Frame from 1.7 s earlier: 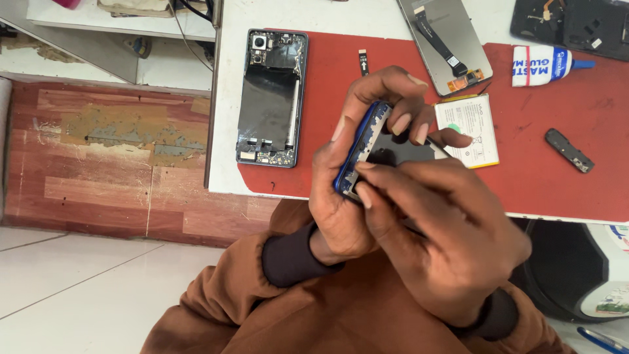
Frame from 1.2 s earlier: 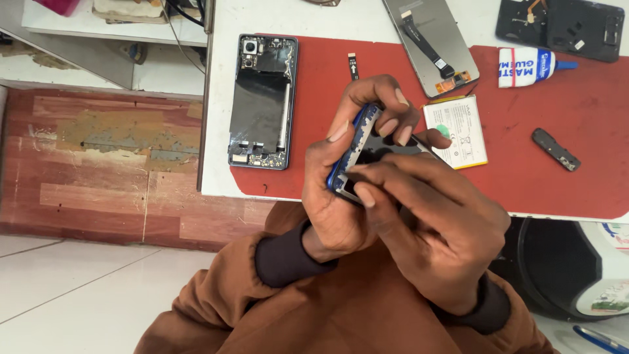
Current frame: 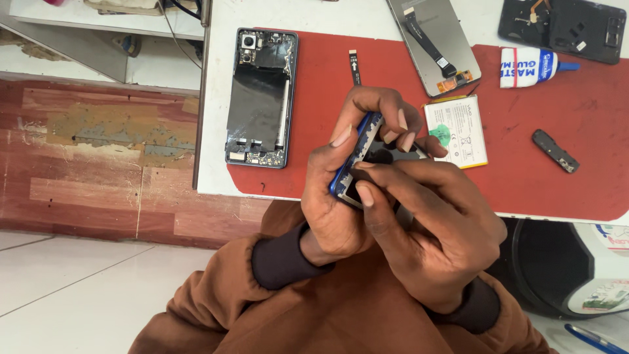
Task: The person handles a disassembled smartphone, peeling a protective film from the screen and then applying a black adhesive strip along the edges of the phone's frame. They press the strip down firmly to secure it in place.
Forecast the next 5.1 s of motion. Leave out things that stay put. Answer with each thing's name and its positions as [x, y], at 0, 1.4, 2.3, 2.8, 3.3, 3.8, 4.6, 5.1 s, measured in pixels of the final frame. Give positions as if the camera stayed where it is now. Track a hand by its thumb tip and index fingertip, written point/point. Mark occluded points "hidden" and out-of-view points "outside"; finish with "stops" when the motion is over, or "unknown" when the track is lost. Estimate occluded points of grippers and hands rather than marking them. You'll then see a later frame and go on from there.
blue phone frame with silver and black inner plate: [385, 169] [379, 177] [375, 181] [383, 203] [380, 239] [378, 244] [395, 236] [359, 142]
left hand: [339, 135]/[385, 150] [346, 142]/[366, 158] [341, 146]/[362, 165] [367, 127]/[408, 160] [392, 159]/[449, 163] [391, 162]/[451, 166] [357, 152]/[443, 170] [306, 68]/[394, 64]
right hand: [364, 181]/[377, 162] [362, 201]/[370, 183] [355, 207]/[358, 190] [363, 188]/[373, 166] [372, 190]/[379, 173] [377, 192]/[392, 170] [417, 173]/[430, 155] [389, 97]/[395, 77]

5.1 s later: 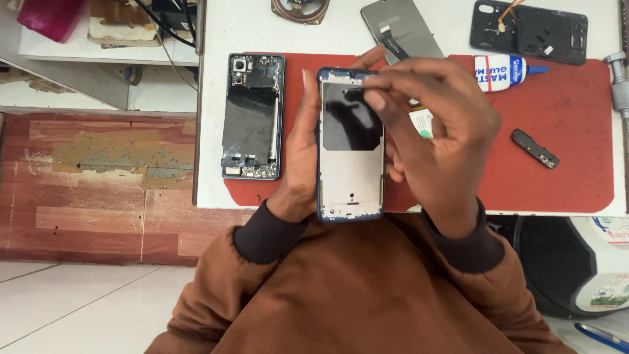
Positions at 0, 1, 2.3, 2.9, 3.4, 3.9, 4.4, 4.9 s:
blue phone frame with silver and black inner plate: [351, 146] [357, 164] [353, 173] [354, 177] [353, 174] [357, 168] stops
left hand: [296, 78]/[379, 71] [320, 95]/[387, 115] [328, 101]/[375, 120] [334, 103]/[383, 124] [327, 105]/[371, 120] [331, 97]/[374, 117] [328, 105]/[367, 109] [330, 97]/[371, 119]
right hand: [376, 101]/[380, 82] [355, 107]/[360, 83] [353, 113]/[358, 98] [357, 125]/[358, 107] [350, 124]/[354, 106] [362, 127]/[366, 105] [354, 124]/[361, 106] [359, 123]/[363, 104]

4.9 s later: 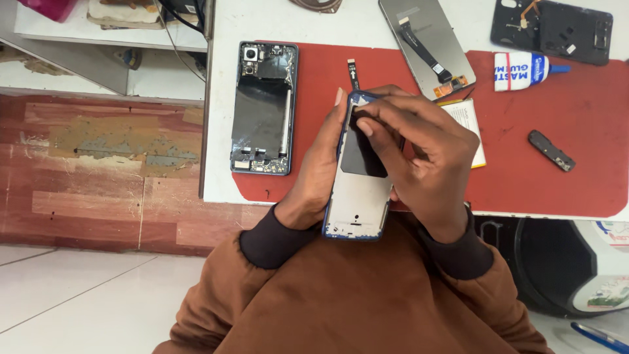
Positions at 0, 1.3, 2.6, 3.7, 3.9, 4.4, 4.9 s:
left hand: [337, 95]/[379, 118] [330, 100]/[368, 117] [350, 126]/[356, 92] [330, 102]/[368, 118] [333, 113]/[356, 104] [331, 106]/[373, 120] [331, 106]/[371, 122]
right hand: [366, 123]/[372, 103] [355, 126]/[364, 105] [355, 127]/[360, 109] [353, 132]/[360, 115] [351, 134]/[360, 117] [366, 121]/[373, 101] [362, 115]/[374, 99]

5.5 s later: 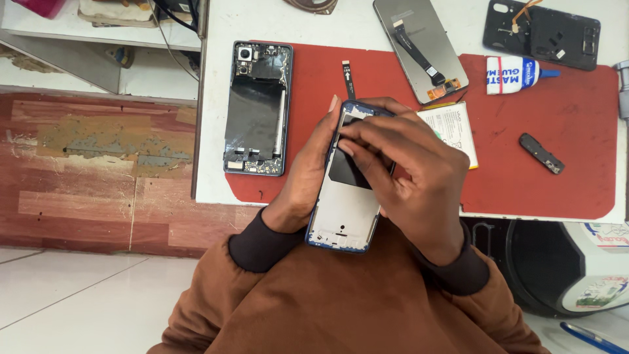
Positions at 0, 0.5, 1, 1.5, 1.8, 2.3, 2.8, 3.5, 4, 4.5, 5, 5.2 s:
left hand: [327, 108]/[365, 102] [332, 94]/[399, 113] [333, 100]/[400, 109] [331, 98]/[399, 107] [329, 97]/[398, 113] [329, 96]/[394, 110] [328, 96]/[395, 105] [327, 93]/[386, 108] stops
right hand: [346, 144]/[351, 126] [345, 151]/[352, 133] [349, 152]/[357, 131] [345, 156]/[350, 137] [338, 168]/[342, 148] [340, 171]/[343, 155] [340, 164]/[348, 143] [335, 171]/[338, 155] [335, 162]/[341, 146] [334, 172]/[338, 155] [332, 174]/[335, 157] [337, 169]/[342, 152]

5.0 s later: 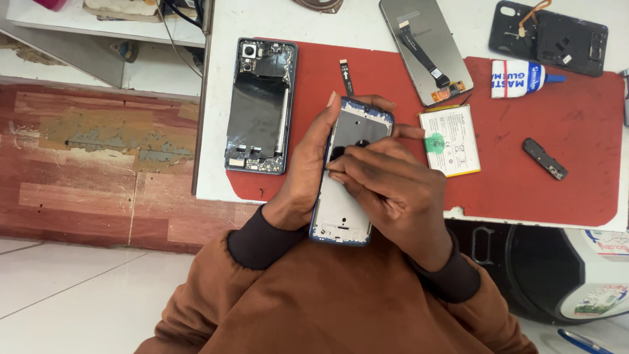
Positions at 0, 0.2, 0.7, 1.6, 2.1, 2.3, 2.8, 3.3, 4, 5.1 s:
right hand: [336, 174]/[340, 157] [341, 168]/[347, 152] [338, 171]/[342, 156] [343, 164]/[347, 147] [341, 170]/[345, 153] [341, 171]/[345, 155] [336, 177]/[340, 156] [340, 175]/[344, 157] [335, 188]/[339, 169] [341, 174]/[345, 160]

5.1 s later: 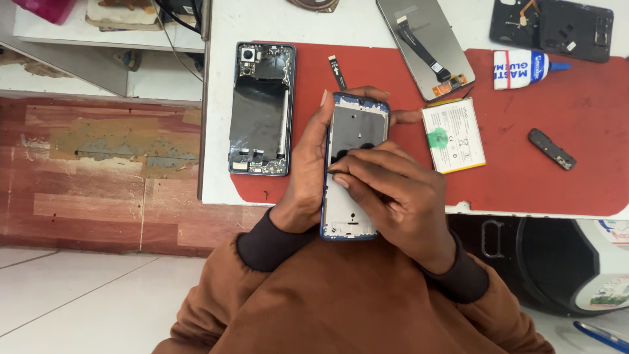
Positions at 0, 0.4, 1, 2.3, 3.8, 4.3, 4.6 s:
right hand: [339, 178]/[343, 163] [335, 193]/[334, 177] [338, 179]/[341, 164] [330, 189]/[329, 175] [335, 181]/[338, 165] [345, 194]/[343, 176] [342, 189]/[345, 171]

